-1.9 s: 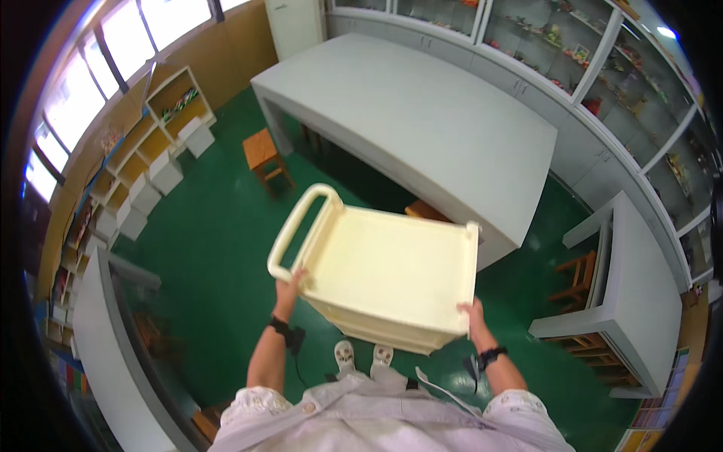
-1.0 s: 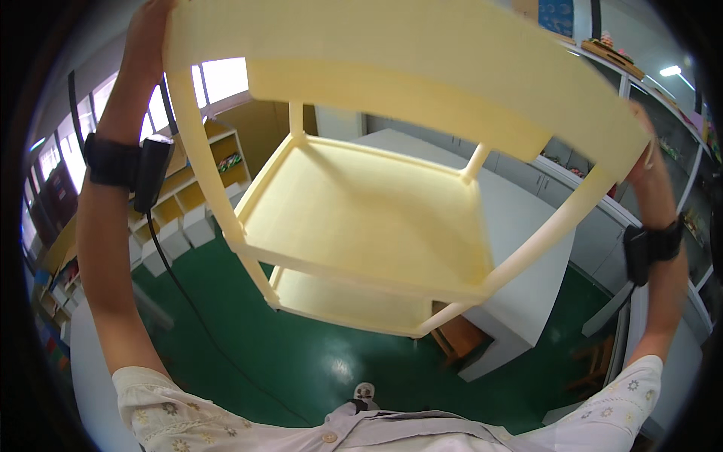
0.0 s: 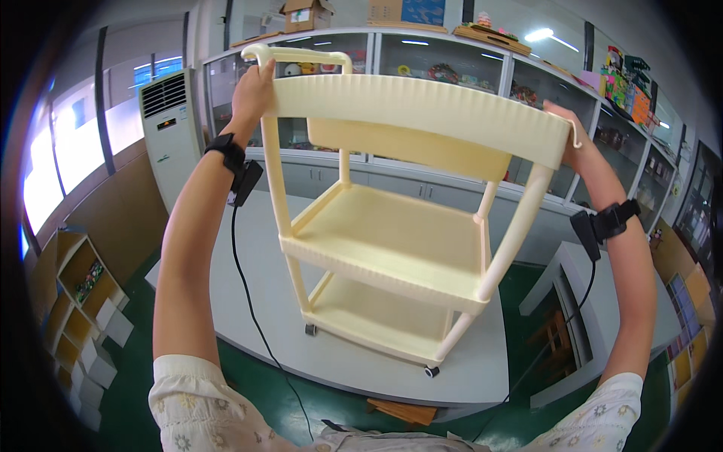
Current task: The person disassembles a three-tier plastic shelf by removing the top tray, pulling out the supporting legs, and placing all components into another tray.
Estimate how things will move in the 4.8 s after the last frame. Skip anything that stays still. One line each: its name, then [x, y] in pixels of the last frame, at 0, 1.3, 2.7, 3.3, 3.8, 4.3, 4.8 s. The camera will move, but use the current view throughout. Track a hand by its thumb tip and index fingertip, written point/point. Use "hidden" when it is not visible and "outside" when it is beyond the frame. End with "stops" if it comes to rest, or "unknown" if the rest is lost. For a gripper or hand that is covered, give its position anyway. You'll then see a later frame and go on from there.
cream plastic wheeled cart: [390, 237] [384, 197] [393, 212] [401, 231] [413, 239] [421, 232] [448, 248]
cream top shelf tray: [418, 111] [396, 92] [402, 97] [418, 107] [444, 114] [451, 114] [498, 124]
cream drawer tray: [407, 147] [387, 118] [290, 306] [262, 323] [276, 296] stops
cream cart handle: [296, 56] [494, 80] [516, 83] [544, 94] [561, 101] [593, 100] [543, 54]
small cream hook cap: hidden [289, 82] [290, 81] [287, 84] [295, 82] [327, 83] hidden
cream plastic support leg: [487, 199] [302, 171] [304, 156] [304, 180] [313, 181] [336, 155] hidden
left hand: [274, 66]/[263, 74] [334, 111]/[332, 89] [226, 294]/[242, 294] [226, 322]/[233, 324] [269, 249]/[260, 231] [326, 184]/[321, 152] [474, 33]/[464, 29]
right hand: [542, 106]/[531, 112] [440, 117]/[450, 107] [485, 124]/[491, 113] [529, 147]/[531, 134] [583, 164]/[597, 162] [551, 189]/[525, 201] [387, 185]/[401, 194]

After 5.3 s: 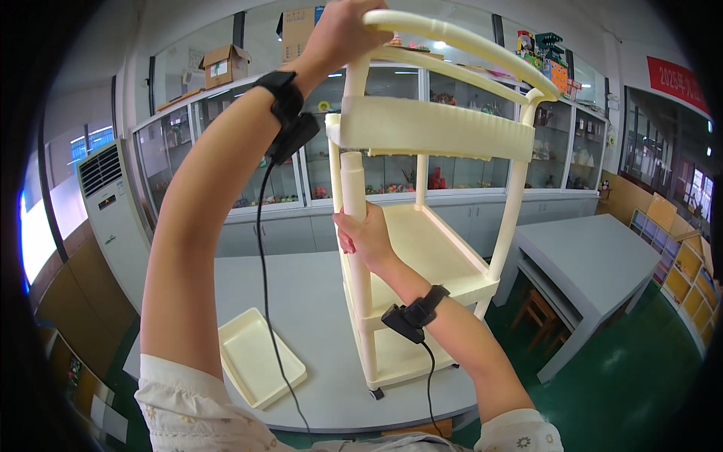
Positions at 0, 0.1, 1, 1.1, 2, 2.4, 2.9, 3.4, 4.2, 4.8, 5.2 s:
cream plastic wheeled cart: [418, 260] [420, 259] [360, 244] [356, 243] [359, 234] [355, 240] [367, 241] [368, 251] [344, 248] [364, 258] [369, 258]
cream top shelf tray: [429, 127] [431, 130] [370, 130] [362, 130] [353, 128] [353, 132] [371, 128] [363, 131] [337, 134] [357, 129] [359, 128]
cream cart handle: [465, 47] [462, 51] [332, 76] [327, 82] [327, 87] [319, 92] [335, 79] [261, 289] [250, 360] [233, 347] [233, 347]
cream plastic support leg: hidden hidden hidden hidden hidden hidden hidden hidden [353, 175] [386, 182] [385, 178]
left hand: [393, 37]/[388, 18] [386, 39]/[382, 26] [441, 85]/[422, 65] [439, 85]/[412, 66] [398, 79]/[368, 67] [382, 81]/[342, 73] [369, 77]/[332, 69] [162, 128]/[155, 129] [271, 356]/[267, 358] [340, 161]/[342, 181] [348, 160]/[348, 184]
right hand: [335, 217]/[343, 225] [335, 212]/[341, 220] [420, 111]/[419, 111] [411, 112]/[414, 114] [372, 115]/[386, 114] [358, 120]/[383, 110] [348, 121]/[375, 108] [363, 116]/[393, 109] [370, 120]/[379, 117] [308, 111]/[345, 115] [320, 111]/[353, 113]

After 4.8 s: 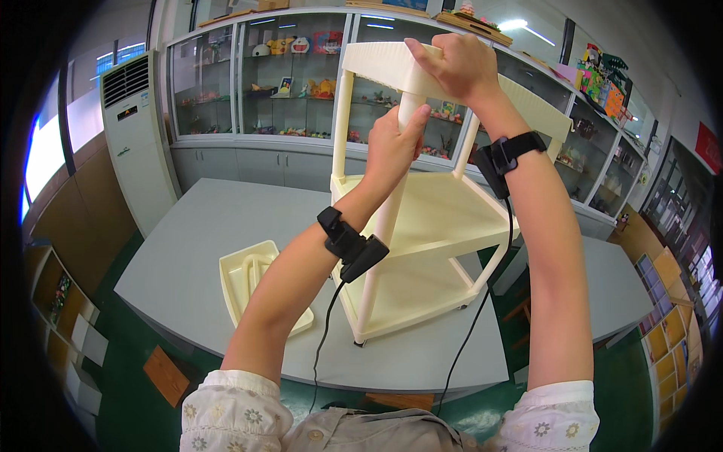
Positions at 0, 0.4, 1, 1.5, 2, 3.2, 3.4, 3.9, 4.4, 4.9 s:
cream plastic wheeled cart: [424, 215] [426, 215] [440, 224] [445, 224] [445, 226] [446, 239] [450, 233] [423, 220] stops
cream top shelf tray: [452, 81] [451, 81] [468, 60] [494, 92] [484, 100] [495, 77] [512, 98] [454, 89] [450, 86] [448, 85]
small cream hook cap: hidden hidden hidden hidden hidden hidden hidden [515, 95] [474, 75] [470, 70]
small cream hook cap: hidden hidden hidden hidden hidden hidden hidden [352, 45] [340, 43] [337, 45]
cream plastic support leg: [468, 145] [464, 143] [493, 152] [508, 167] [551, 180] [560, 227] [564, 245] [484, 200] [459, 189] [457, 195]
left hand: [428, 108]/[419, 129] [434, 110]/[422, 133] [430, 114]/[423, 135] [420, 111]/[419, 131] [357, 101]/[360, 114] [459, 166]/[442, 166] [436, 155]/[423, 157] [415, 164]/[403, 142] [476, 160]/[469, 167] [472, 162]/[461, 169]
right hand: [407, 45]/[440, 64] [418, 51]/[446, 64] [449, 12]/[468, 20] [427, 48]/[458, 64] [597, 132]/[596, 140] [502, 40]/[510, 55] [472, 52]/[494, 69] [503, 90]/[506, 106] [507, 82]/[497, 95] [500, 76]/[497, 91]

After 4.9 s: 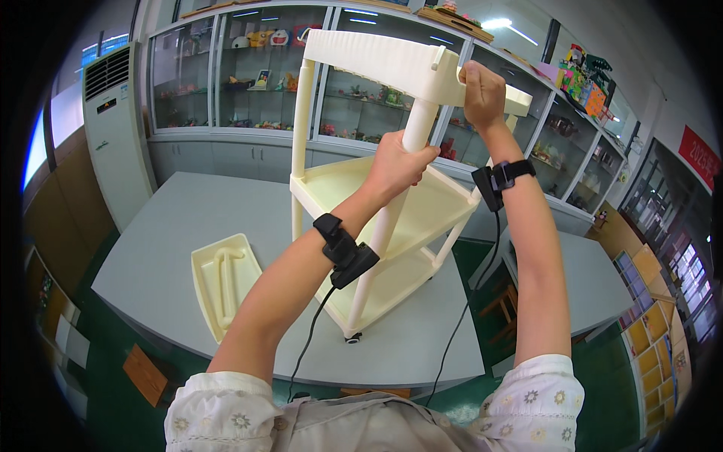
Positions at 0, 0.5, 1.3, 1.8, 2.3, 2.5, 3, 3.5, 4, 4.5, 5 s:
cream plastic wheeled cart: [384, 209] [376, 209] [385, 195] [389, 184] [381, 232] stops
cream top shelf tray: [416, 73] [405, 70] [528, 33] [575, 113] [443, 292] [414, 314] [385, 337] [389, 333] [389, 333] [383, 331] [382, 334]
cream drawer tray: [229, 285] [229, 285] [229, 285] [229, 285] [231, 290] [243, 291] [228, 317] [309, 350] [390, 328] [391, 321] [379, 321]
cream cart handle: [225, 286] [225, 286] [225, 286] [225, 286] [225, 286] [225, 286] [232, 312] [314, 326] [396, 324] [387, 311] [387, 311]
small cream hook cap: [438, 59] [416, 49] hidden [617, 193] [516, 311] [425, 358] [321, 391] stops
small cream hook cap: [304, 34] [302, 35] hidden hidden [369, 228] [352, 250] [325, 283] stops
cream plastic support leg: [404, 175] [370, 169] [319, 134] [336, 130] [328, 139] stops
left hand: [437, 150]/[426, 157] [420, 145]/[410, 154] [348, 116]/[339, 127] [333, 156]/[321, 145] [255, 355]/[244, 334] [251, 352]/[251, 340] [213, 378]/[213, 376] [231, 379]/[235, 381] [335, 330]/[339, 333] [323, 396]/[320, 379] [322, 396]/[324, 380]
right hand: [469, 65]/[467, 80] [434, 82]/[435, 64] [603, 33]/[623, 38] [657, 150]/[665, 146] [490, 338]/[503, 324] [421, 361]/[427, 362] [343, 395]/[333, 384] [429, 317]/[405, 315] [425, 365]/[423, 354] [403, 374]/[406, 366] [367, 394]/[349, 387]

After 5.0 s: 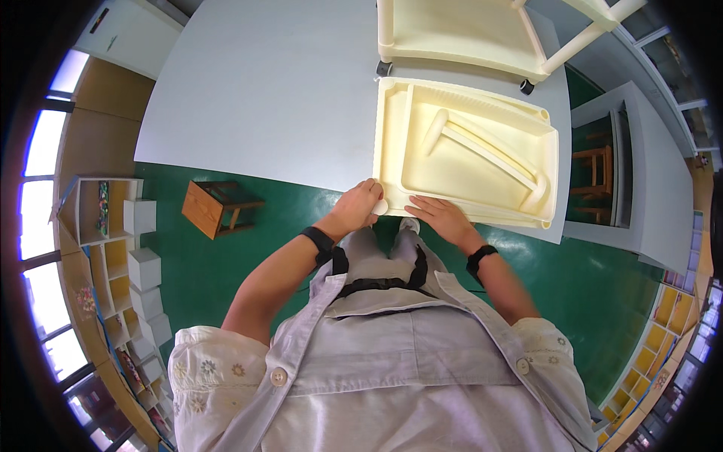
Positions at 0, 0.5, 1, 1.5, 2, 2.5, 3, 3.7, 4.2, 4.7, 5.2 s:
cream top shelf tray: [463, 153] [449, 151] [448, 149] [445, 148] [443, 148] [442, 149] [441, 149] [444, 147] [440, 143] [442, 143] [445, 147]
small cream hook cap: [380, 207] [358, 202] [354, 197] [348, 197] [348, 197] [347, 198] [364, 200] [419, 153] stops
small cream hook cap: [383, 81] [383, 81] [383, 81] [383, 81] [383, 81] [383, 81] [383, 81] [383, 81] [364, 50] [368, 49] [376, 55]
left hand: [374, 215]/[379, 196] [352, 214]/[356, 192] [356, 206]/[348, 189] [356, 205]/[341, 191] [355, 206]/[337, 207] [355, 206]/[337, 210] [371, 205]/[359, 215] [348, 91]/[347, 81] [371, 89]/[357, 85] [373, 90]/[351, 94] [371, 86]/[362, 89]
right hand: [428, 220]/[409, 207] [406, 216]/[388, 204] [401, 213]/[383, 202] [400, 215]/[382, 202] [399, 214]/[380, 201] [398, 214]/[379, 201] [397, 214]/[379, 203] [390, 212]/[383, 202] [385, 205]/[384, 191] stops

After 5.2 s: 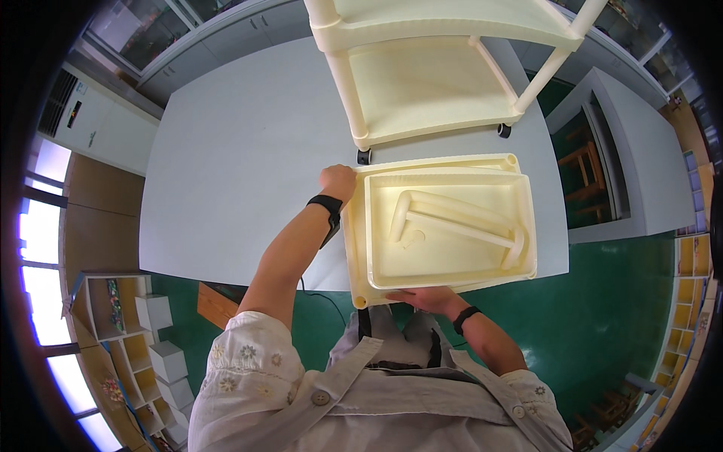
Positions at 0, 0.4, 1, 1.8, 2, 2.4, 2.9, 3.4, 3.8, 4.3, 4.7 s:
cream plastic wheeled cart: [435, 28] [435, 28] [435, 28] [435, 28] [435, 28] [435, 28] [435, 28] [422, 1] [419, 39] [427, 70] [431, 81]
cream top shelf tray: [438, 229] [436, 229] [440, 229] [415, 229] [377, 233] [265, 236] [253, 201] [243, 205] [194, 251] stops
cream drawer tray: [450, 229] [450, 229] [450, 229] [419, 229] [379, 232] [265, 236] [244, 195] [238, 204] [182, 254] stops
cream cart handle: [456, 224] [456, 224] [456, 224] [427, 219] [384, 223] [264, 226] [250, 185] [240, 194] hidden hidden hidden
small cream hook cap: [413, 237] [413, 237] [413, 237] [395, 235] [355, 244] [262, 261] [267, 216] hidden hidden hidden hidden
small cream hook cap: [351, 173] [344, 178] [350, 168] [401, 268] [361, 273] [265, 276] [272, 217] [243, 241] hidden hidden hidden
cream plastic support leg: [322, 11] [322, 11] [322, 11] [322, 11] [322, 11] [322, 11] [322, 11] outside outside [175, 19] [161, 27]
left hand: [353, 176]/[345, 181] [344, 170]/[340, 185] [355, 174]/[349, 162] [347, 254]/[320, 241] [304, 270]/[283, 262] [232, 284]/[220, 285] [255, 252]/[239, 267] [230, 235]/[224, 246] [264, 12]/[242, 6] [225, 75]/[224, 104] [215, 85]/[201, 120]
right hand: [396, 298]/[392, 285] [394, 298]/[389, 285] [405, 302]/[391, 293] [504, 258]/[513, 252] [472, 258]/[478, 250] [359, 207]/[367, 199] [325, 111]/[319, 110] [421, 35]/[436, 11] [391, 103]/[406, 62] [414, 173]/[423, 110] [409, 181]/[420, 120]

